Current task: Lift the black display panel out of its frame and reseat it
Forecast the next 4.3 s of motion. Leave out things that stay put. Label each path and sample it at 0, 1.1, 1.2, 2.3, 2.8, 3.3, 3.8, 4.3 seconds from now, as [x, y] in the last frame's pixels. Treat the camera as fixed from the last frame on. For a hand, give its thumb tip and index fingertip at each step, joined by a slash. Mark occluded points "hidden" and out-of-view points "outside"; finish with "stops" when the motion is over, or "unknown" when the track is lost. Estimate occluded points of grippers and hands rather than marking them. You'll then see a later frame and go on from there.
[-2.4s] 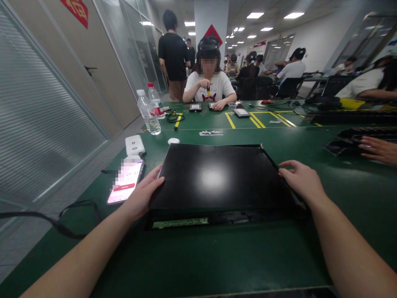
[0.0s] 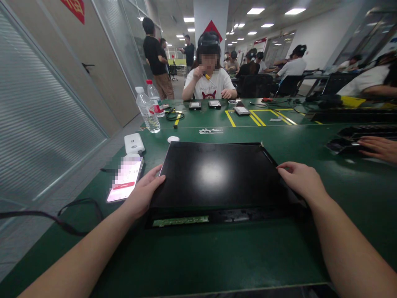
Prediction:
left hand: [171, 177]/[168, 164] [167, 177]/[169, 165] [168, 176]/[170, 166] [168, 175]/[169, 165] [170, 182]/[170, 173] [170, 183]/[169, 175] stops

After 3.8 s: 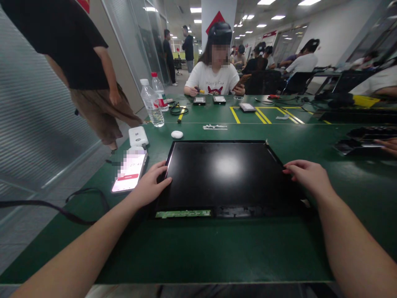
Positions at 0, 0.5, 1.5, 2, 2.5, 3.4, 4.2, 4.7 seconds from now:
left hand: [172, 178]/[172, 170] [173, 178]/[173, 170] [174, 179]/[172, 170] [172, 201]/[181, 187] [170, 207]/[182, 191] [171, 205]/[182, 197] [167, 179]/[170, 172] [165, 179]/[172, 171]
right hand: [288, 167]/[284, 168] [287, 167]/[283, 167] [287, 166]/[284, 167] [287, 166]/[284, 167] [279, 168]/[275, 165] [278, 169]/[272, 168] [283, 171]/[278, 169] [288, 175]/[277, 168]

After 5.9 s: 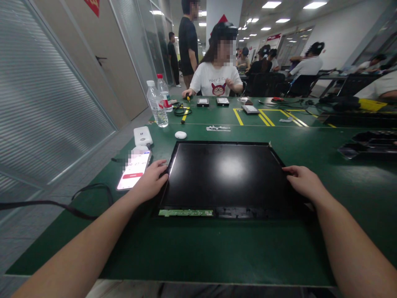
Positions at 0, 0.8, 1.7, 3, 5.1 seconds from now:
left hand: [169, 173]/[172, 171] [169, 171]/[170, 161] [178, 168]/[175, 162] [173, 167]/[176, 153] [180, 183]/[181, 170]
right hand: [289, 176]/[281, 170] [289, 176]/[281, 170] [289, 176]/[281, 170] [288, 161]/[283, 168] unknown

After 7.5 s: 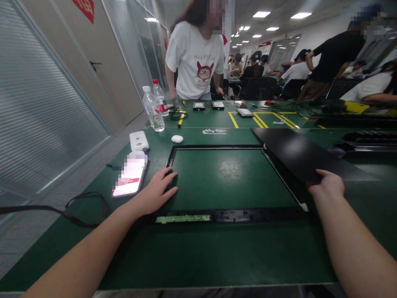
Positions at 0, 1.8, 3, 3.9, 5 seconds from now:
black display panel: [306, 155] [246, 160] [232, 147] [228, 166] [227, 167]
left hand: [178, 187]/[178, 174] [168, 167]/[171, 162] [170, 175]/[158, 164] [181, 184]/[173, 170] [180, 183]/[171, 169]

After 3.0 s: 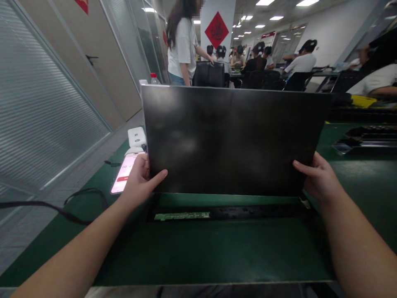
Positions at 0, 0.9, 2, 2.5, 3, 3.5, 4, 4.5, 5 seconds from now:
black display panel: [232, 142] [228, 162] stops
left hand: [168, 171]/[156, 161] [179, 180]/[172, 166] [178, 180]/[170, 166] [179, 181]/[171, 165] [179, 180]/[171, 166] [178, 181]/[171, 166] stops
right hand: [289, 164]/[293, 149] [279, 169]/[279, 159] stops

